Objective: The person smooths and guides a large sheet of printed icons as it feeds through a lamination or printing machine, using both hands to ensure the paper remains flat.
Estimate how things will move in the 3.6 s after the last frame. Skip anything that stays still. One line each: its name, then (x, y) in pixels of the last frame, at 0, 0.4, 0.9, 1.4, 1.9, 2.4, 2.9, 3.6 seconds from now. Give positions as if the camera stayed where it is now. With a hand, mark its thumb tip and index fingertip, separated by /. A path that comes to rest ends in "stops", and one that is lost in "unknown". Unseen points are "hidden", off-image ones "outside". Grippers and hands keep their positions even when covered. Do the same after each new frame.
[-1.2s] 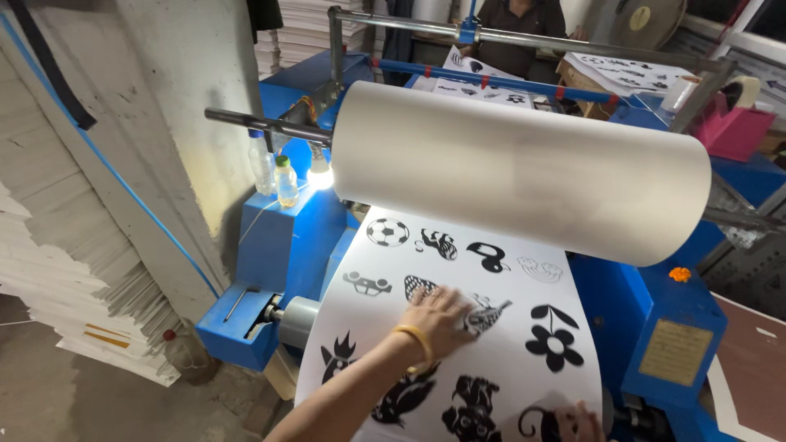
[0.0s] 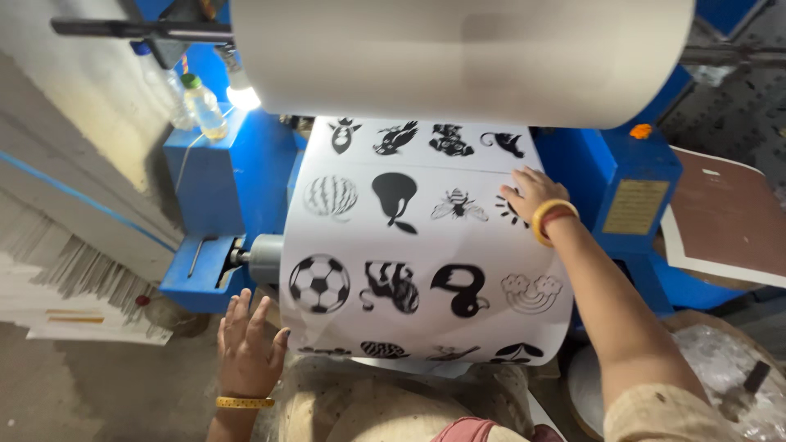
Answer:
left hand: (286, 331)/(264, 299) (441, 320)/(443, 273) (458, 218)/(443, 182) (293, 284)/(272, 248) (277, 353)/(261, 319) (310, 322)/(299, 290) (512, 306)/(521, 263) (315, 245)/(291, 213)
right hand: (503, 188)/(515, 171) (539, 315)/(551, 283) (500, 339)/(515, 306) (461, 309)/(470, 270) (357, 218)/(358, 189) (528, 213)/(537, 189) (522, 332)/(542, 299) (454, 309)/(463, 267)

